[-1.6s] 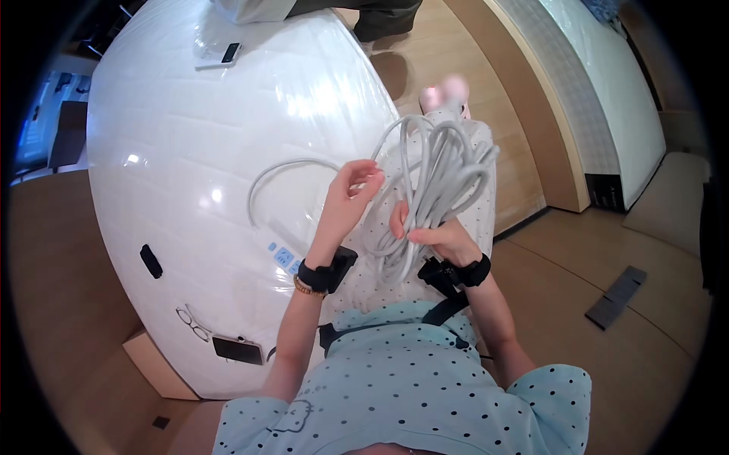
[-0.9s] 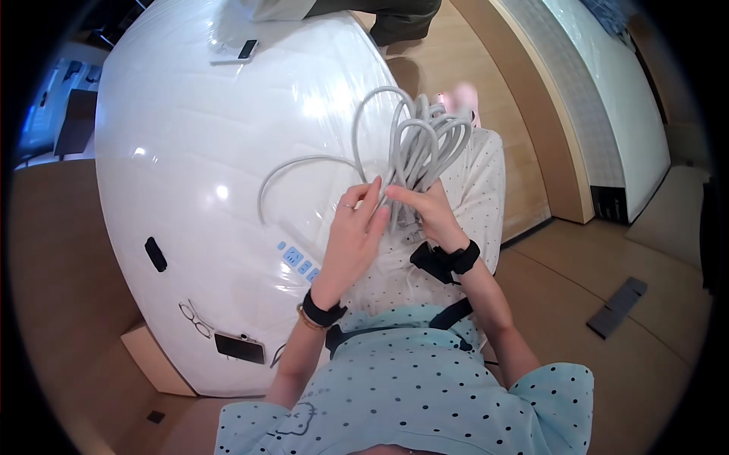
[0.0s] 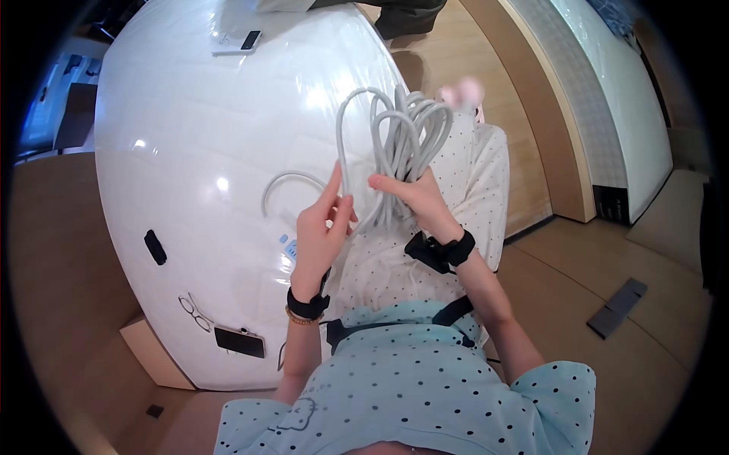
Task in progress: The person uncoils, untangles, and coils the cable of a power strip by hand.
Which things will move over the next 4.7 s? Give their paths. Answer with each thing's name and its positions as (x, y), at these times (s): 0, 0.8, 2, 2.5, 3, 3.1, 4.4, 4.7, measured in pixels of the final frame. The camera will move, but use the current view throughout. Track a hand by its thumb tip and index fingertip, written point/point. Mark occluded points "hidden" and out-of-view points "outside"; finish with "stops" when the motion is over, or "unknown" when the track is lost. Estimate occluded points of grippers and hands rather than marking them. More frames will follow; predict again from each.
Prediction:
white power strip with long grey cable: (393, 171) (390, 189) (329, 154) (328, 162) (330, 165) (333, 166) (334, 178) (331, 177)
left hand: (345, 200)/(340, 167) (285, 232)/(244, 228) (326, 164)/(295, 152) (306, 174)/(287, 165) (309, 174)/(301, 158) (312, 180)/(306, 156) (336, 193)/(328, 179) (322, 192)/(324, 188)
right hand: (376, 177)/(381, 164) (385, 191)/(379, 188) (327, 174)/(354, 127) (367, 172)/(370, 164) (359, 215)/(358, 206) (359, 227)/(356, 217) (343, 237)/(339, 234) (372, 184)/(369, 174)

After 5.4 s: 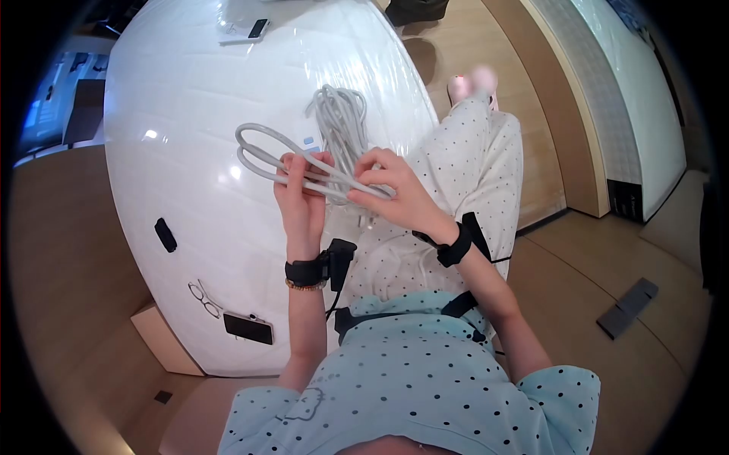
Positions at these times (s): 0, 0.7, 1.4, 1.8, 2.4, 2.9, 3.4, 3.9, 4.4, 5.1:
white power strip with long grey cable: (334, 163) (337, 156) (371, 155) (350, 173) (347, 145) (354, 150) (360, 145) (370, 146) (370, 145) (354, 132)
left hand: (295, 160)/(300, 159) (302, 149)/(310, 138) (357, 150)/(334, 141) (359, 154)/(354, 144) (337, 151)/(337, 128) (342, 157)/(359, 136) (376, 163)/(388, 164) (359, 150)/(371, 139) (393, 167)/(404, 139) (381, 137)/(381, 139)
right hand: (356, 199)/(354, 179) (358, 206)/(350, 182) (415, 218)/(404, 195) (395, 244)/(379, 226) (369, 196)/(374, 171) (365, 215)/(376, 166) (460, 168)/(441, 172) (437, 171)/(425, 171) (421, 173)/(414, 169) (430, 177)/(423, 149)

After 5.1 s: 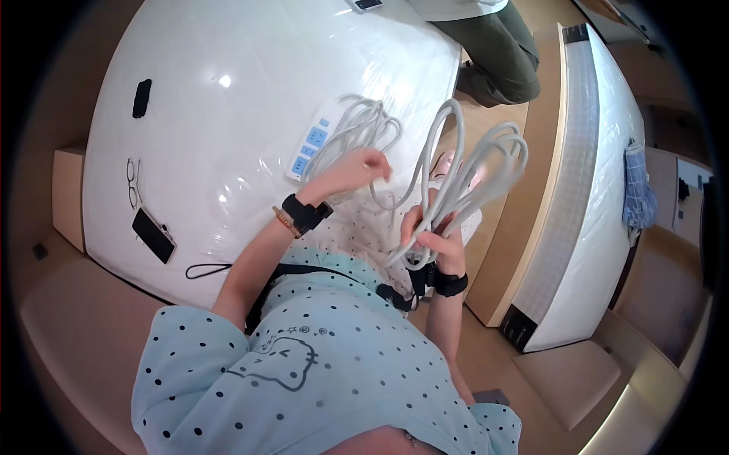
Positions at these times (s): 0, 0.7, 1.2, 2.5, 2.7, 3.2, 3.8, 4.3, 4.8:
white power strip with long grey cable: (382, 159) (408, 170) (410, 180) (372, 157) (376, 165) (370, 156) (372, 159) (360, 143) (367, 142)
left hand: (391, 174)/(386, 172) (403, 199)/(400, 189) (411, 196)/(400, 147) (373, 171)/(381, 121) (380, 220)/(408, 144) (381, 167)/(390, 128) (390, 190)/(401, 142) (377, 160)/(386, 121) (383, 154)/(388, 113)
right hand: (418, 236)/(422, 212) (423, 215)/(429, 191) (401, 210)/(403, 181) (339, 210)/(350, 171) (328, 209)/(334, 175) (354, 195)/(388, 149) (333, 186)/(355, 151) (333, 199)/(345, 162) (340, 193)/(346, 184)

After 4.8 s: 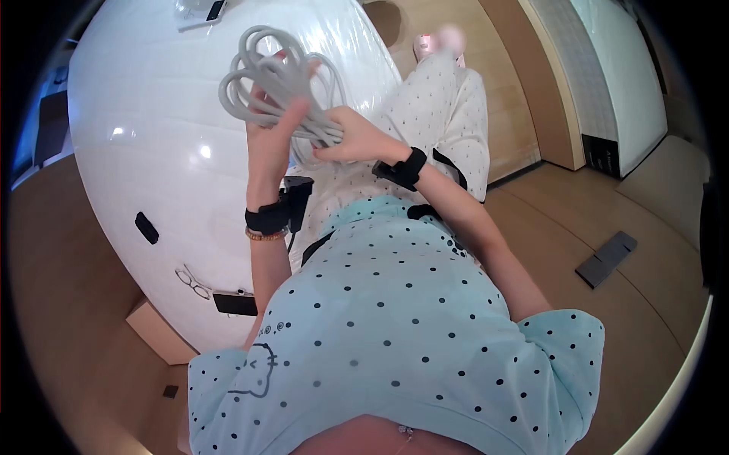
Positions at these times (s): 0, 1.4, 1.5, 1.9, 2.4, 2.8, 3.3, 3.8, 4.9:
white power strip with long grey cable: (290, 100) (343, 102) (346, 100) (347, 91) (326, 85) (311, 82) (341, 74) (359, 83) (341, 83)
left hand: (301, 98)/(280, 63) (314, 92)/(312, 64) (297, 88)/(300, 69) (329, 76)/(344, 76) (350, 82)/(341, 61) (330, 74)/(318, 53) (317, 69)/(319, 56) (321, 101)/(304, 98) (346, 106)/(336, 80)
right hand: (317, 157)/(318, 144) (364, 156)/(357, 143) (368, 159)/(359, 145) (368, 153)/(363, 139) (354, 144)/(351, 125) (340, 136)/(367, 106) (348, 124)/(354, 112) (368, 129)/(368, 110) (351, 127)/(347, 106)

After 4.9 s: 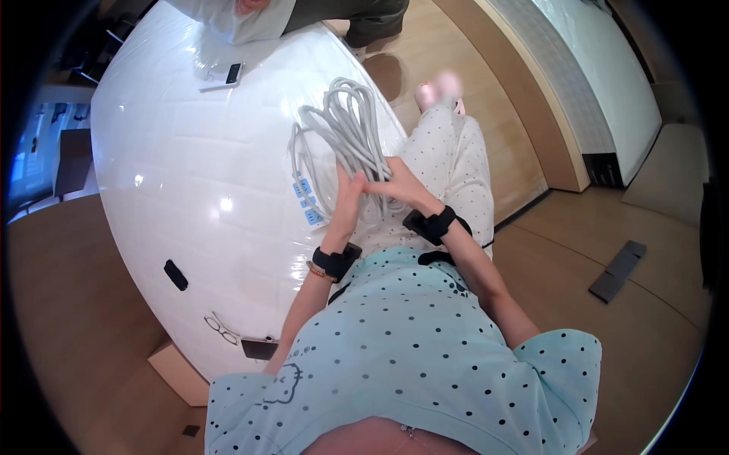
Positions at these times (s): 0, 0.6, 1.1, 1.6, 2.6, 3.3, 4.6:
white power strip with long grey cable: (351, 150) (353, 154) (357, 154) (359, 155) (352, 158) (364, 161) (314, 155)
left hand: (357, 171)/(347, 146) (343, 171)/(332, 150) (320, 174)/(321, 174) (322, 172)/(328, 169) (368, 177)/(353, 153) (309, 187)/(289, 182) (332, 171)/(272, 172)
right hand: (362, 188)/(358, 169) (359, 191)/(359, 170) (369, 196)/(369, 175) (369, 189)/(369, 170) (364, 196)/(357, 175) (369, 188)/(369, 164) (330, 179)/(335, 131)

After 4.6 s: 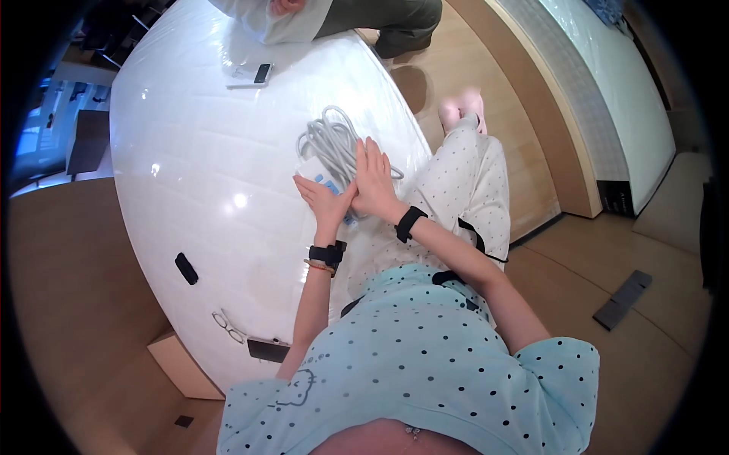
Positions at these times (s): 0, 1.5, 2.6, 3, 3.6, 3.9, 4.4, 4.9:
left hand: (356, 183)/(296, 178) (377, 184)/(368, 156) (345, 201)/(336, 184) (341, 200)/(334, 184) (341, 200)/(333, 184) (340, 200)/(333, 183) (361, 195)/(372, 155) (365, 178)/(351, 151)
right hand: (354, 190)/(363, 143) (400, 150)/(393, 149) (384, 165)/(382, 163) (369, 173)/(374, 176) (386, 156)/(395, 153) (396, 152)/(403, 149) (378, 171)/(386, 165) (372, 196)/(376, 196)

